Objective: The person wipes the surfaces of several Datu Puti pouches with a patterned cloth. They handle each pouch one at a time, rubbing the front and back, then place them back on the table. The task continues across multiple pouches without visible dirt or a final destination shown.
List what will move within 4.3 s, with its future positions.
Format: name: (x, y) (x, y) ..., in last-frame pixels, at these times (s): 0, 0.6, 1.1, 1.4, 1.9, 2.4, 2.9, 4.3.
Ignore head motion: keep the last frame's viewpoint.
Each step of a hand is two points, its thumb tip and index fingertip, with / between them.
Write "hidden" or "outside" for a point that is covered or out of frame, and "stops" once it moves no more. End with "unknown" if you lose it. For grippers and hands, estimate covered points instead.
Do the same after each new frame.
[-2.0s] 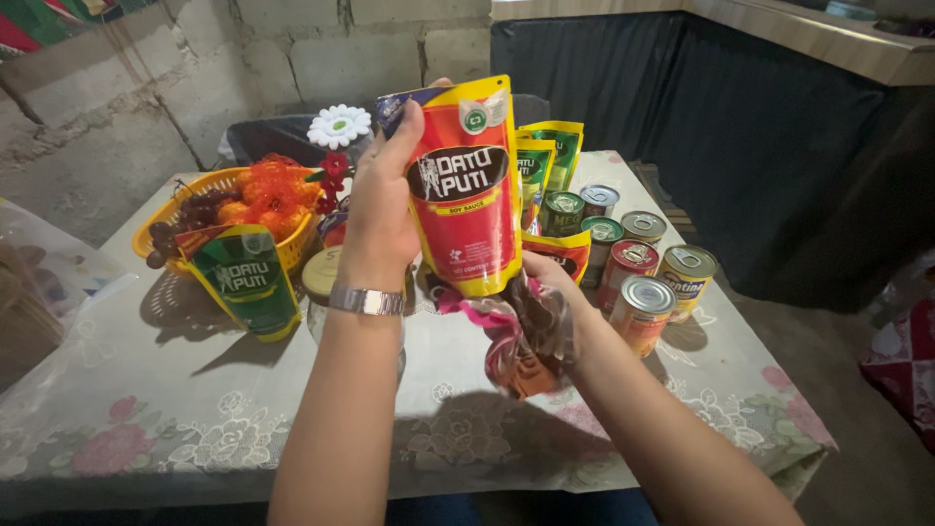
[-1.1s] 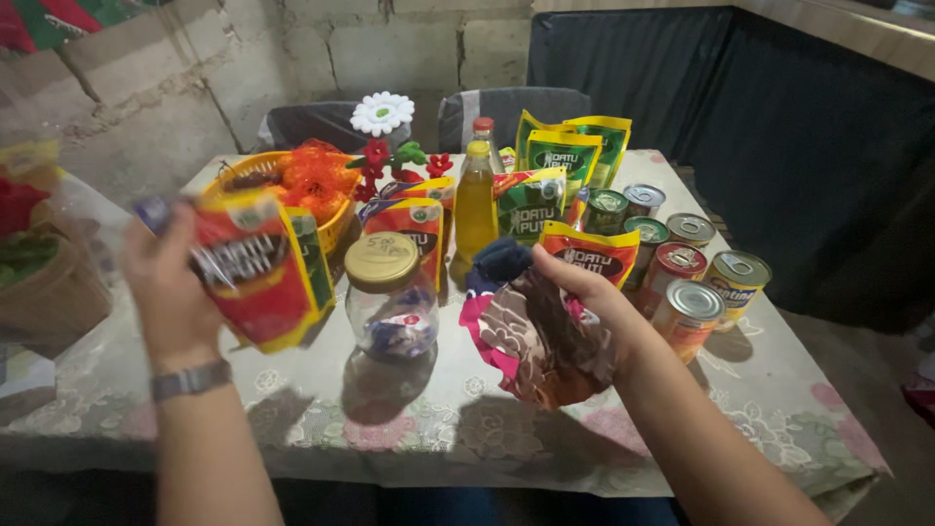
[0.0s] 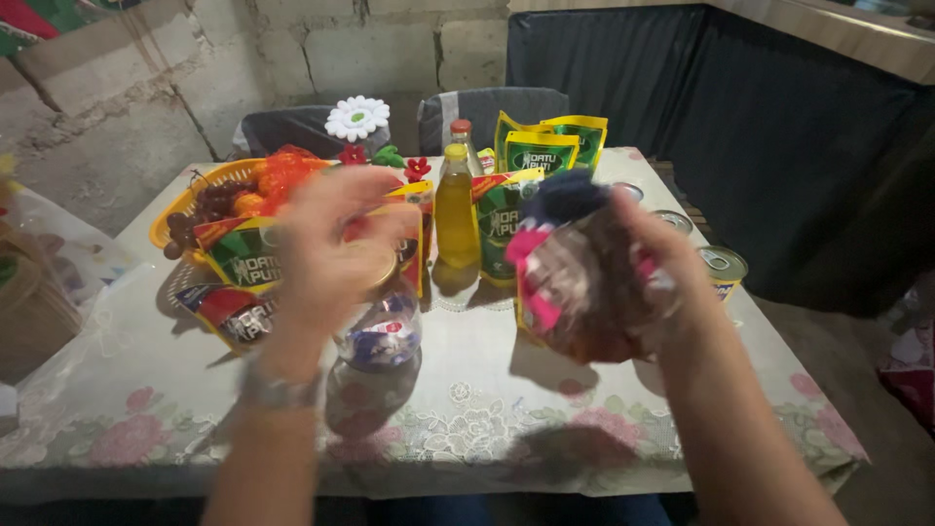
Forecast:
red Datu Puti soy sauce pouch: (523, 310) (562, 281) (521, 273) (519, 285) (530, 289) (507, 258) (496, 281) (526, 268)
patterned cloth: (581, 270) (704, 226) (692, 220) (599, 188) (559, 200) (584, 141) (497, 199) (517, 143)
left hand: (406, 221)/(386, 185) (541, 243)/(544, 231) (493, 200)/(505, 204) (511, 197)/(533, 197) (527, 202)/(559, 193) (461, 182)/(519, 183) (442, 176)/(504, 157) (460, 155)/(527, 131)
right hand: (619, 201)/(578, 221) (775, 138)/(701, 160) (743, 156)/(695, 161) (579, 222)/(575, 174) (541, 232)/(525, 169) (549, 134)/(565, 95) (463, 244)/(460, 171) (499, 153)/(514, 79)

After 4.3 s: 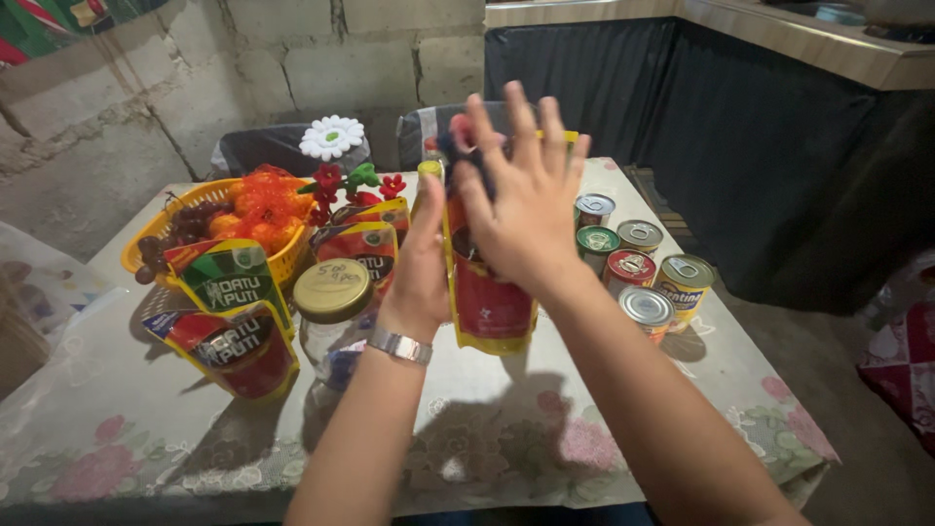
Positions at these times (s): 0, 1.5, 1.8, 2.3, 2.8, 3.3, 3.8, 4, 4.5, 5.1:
red Datu Puti soy sauce pouch: (489, 285) (467, 193) (484, 262) (457, 174) (446, 193) (453, 191) (489, 182) (459, 222) (441, 229) (446, 166)
patterned cloth: (479, 161) (483, 245) (498, 166) (478, 228) (511, 276) (512, 342) (537, 296) (515, 305) (569, 283) (428, 234)
left hand: (421, 175)/(489, 149) (418, 159)/(493, 160) (444, 165)/(497, 157) (405, 151)/(462, 131) (369, 145)/(422, 118) (365, 146)/(444, 122) (408, 163)/(423, 158) (408, 157)/(450, 150) (372, 162)/(440, 151) (392, 154)/(462, 148)
right hand: (461, 171)/(473, 99) (457, 275)/(459, 210) (485, 172)/(497, 118) (445, 270)/(452, 195) (516, 246)/(508, 228) (544, 237)/(484, 239) (529, 264)/(545, 231) (501, 301)/(519, 243) (563, 272)/(611, 236) (430, 255)/(425, 191)

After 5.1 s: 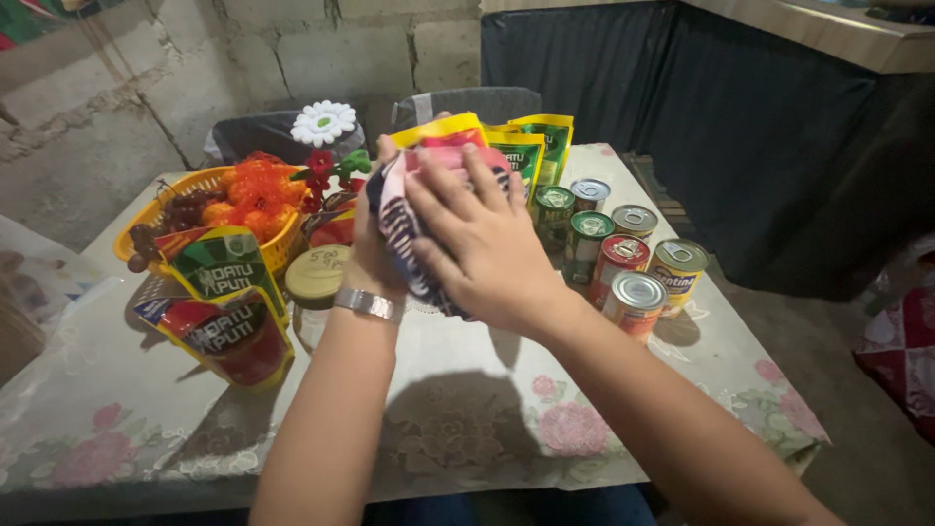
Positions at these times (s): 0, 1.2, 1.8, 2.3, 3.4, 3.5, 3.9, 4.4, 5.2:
red Datu Puti soy sauce pouch: (438, 153) (473, 149) (449, 229) (463, 257) (443, 181) (443, 181) (431, 154) (467, 226) (405, 170)
patterned cloth: (421, 222) (438, 191) (483, 156) (448, 179) (469, 291) (470, 287) (432, 223) (480, 132) (559, 206)
left hand: (383, 142)/(454, 136) (402, 139)/(461, 131) (390, 148)/(459, 141) (414, 161)/(461, 151) (374, 136)/(442, 122) (373, 135)/(442, 121) (367, 123)/(426, 96) (404, 143)/(465, 123) (312, 83)/(399, 67)
right hand: (423, 243)/(416, 179) (438, 217)/(433, 155) (494, 166)/(499, 107) (466, 171)/(460, 124) (478, 302)/(497, 238) (481, 297)/(499, 236) (452, 223)/(463, 161) (495, 118)/(499, 81) (598, 135)/(566, 136)

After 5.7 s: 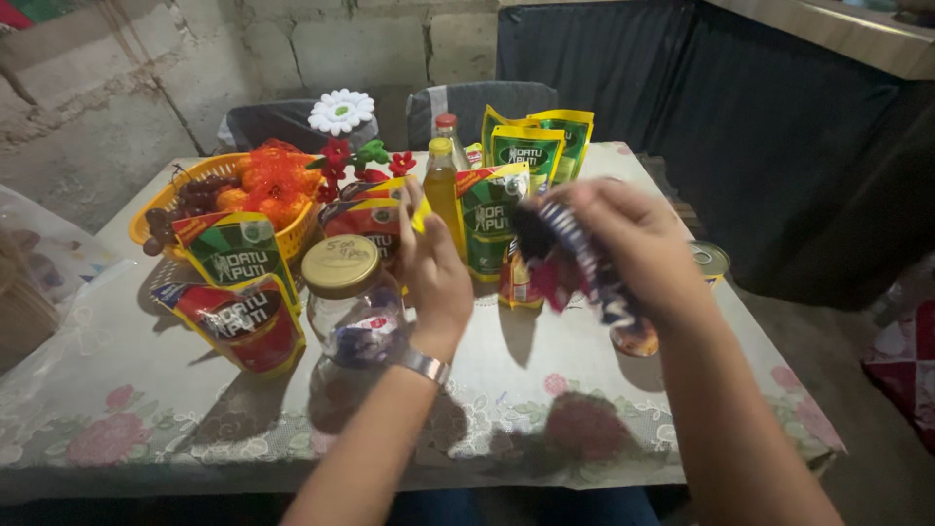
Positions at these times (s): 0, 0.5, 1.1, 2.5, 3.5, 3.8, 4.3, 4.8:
red Datu Puti soy sauce pouch: (419, 216) (450, 246) (430, 176) (156, 311) (126, 321) stops
patterned cloth: (573, 263) (519, 308) (555, 230) (374, 283) (462, 251) (547, 246) (575, 243) (614, 249)
glass jar with gold lid: (355, 302) (355, 302) (355, 302) (355, 302) (355, 302) (339, 303) (387, 282) (465, 273)
left hand: (434, 217)/(413, 180) (420, 247)/(421, 210) (363, 138)/(363, 119) (86, 288)/(77, 282) (345, 253)/(301, 189) (389, 284)/(352, 224) (443, 268)/(414, 204) (506, 263)/(486, 178)
right hand: (576, 198)/(550, 209) (472, 284)/(481, 264) (535, 165)/(527, 161) (346, 230)/(340, 224) (448, 190)/(438, 190) (545, 181)/(532, 182) (575, 181)/(562, 184) (625, 180)/(612, 181)

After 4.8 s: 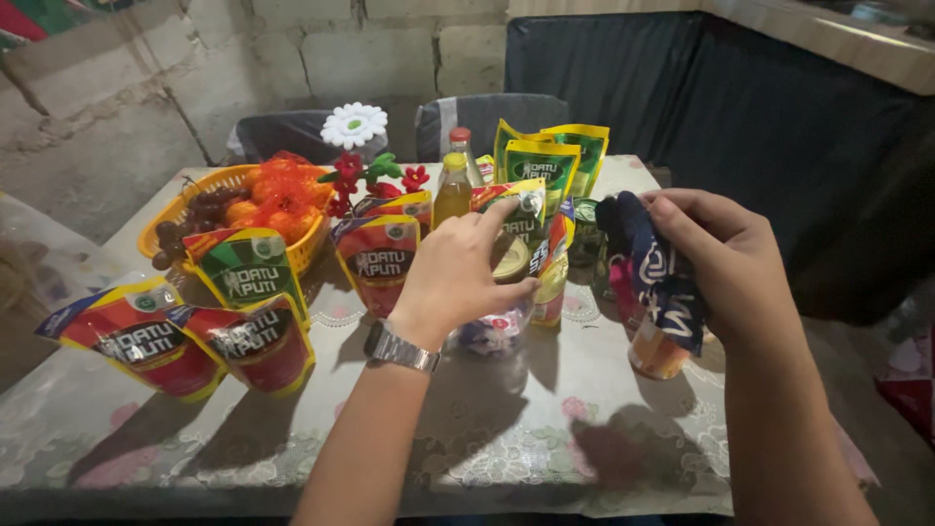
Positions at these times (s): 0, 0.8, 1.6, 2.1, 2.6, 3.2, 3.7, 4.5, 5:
red Datu Puti soy sauce pouch: (380, 263) (395, 268) (374, 83) (559, 155) (541, 236) (567, 265) (545, 181) (531, 165) (544, 192)
patterned cloth: (647, 275) (617, 276) (652, 200) (552, 186) (547, 158) (549, 148) (557, 203) (552, 249) (591, 163)
glass jar with gold lid: (497, 300) (512, 315) stops
left hand: (533, 285)/(513, 199) (371, 236)/(357, 229) outside (521, 119)/(566, 123) (505, 112)/(560, 123) (520, 117)/(587, 128) (509, 117)/(578, 133) (464, 99)/(530, 109) (480, 94)/(549, 103)
right hand: (661, 205)/(645, 205) (627, 218)/(609, 217) (720, 150)/(691, 133) (538, 232)/(550, 161) (544, 187)/(546, 118) (556, 143)/(565, 89) (542, 244)/(551, 182) (536, 282)/(548, 211) (596, 153)/(604, 110)

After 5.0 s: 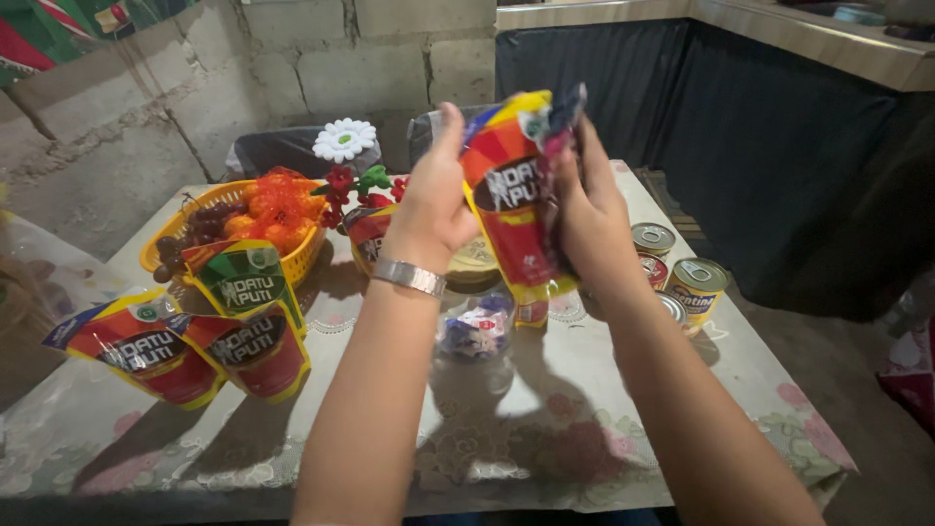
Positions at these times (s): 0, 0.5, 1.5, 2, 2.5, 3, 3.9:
red Datu Puti soy sauce pouch: (517, 197) (501, 176) (496, 215) (496, 201) (513, 229) (504, 188) (472, 170)
patterned cloth: (561, 168) (577, 268) (515, 177) (577, 155) (538, 154) (488, 219) (536, 266)
left hand: (451, 105)/(518, 111) (407, 103)/(478, 90) (464, 159)/(529, 155) (444, 168)/(508, 168) (474, 174)/(530, 183) (450, 160)/(515, 168) (427, 130)/(487, 125)
right hand: (564, 159)/(572, 117) (602, 219)/(563, 241) (503, 166)/(523, 103) (571, 165)/(592, 101) (546, 148)/(526, 92) (509, 239)/(477, 194) (488, 278)/(519, 184)

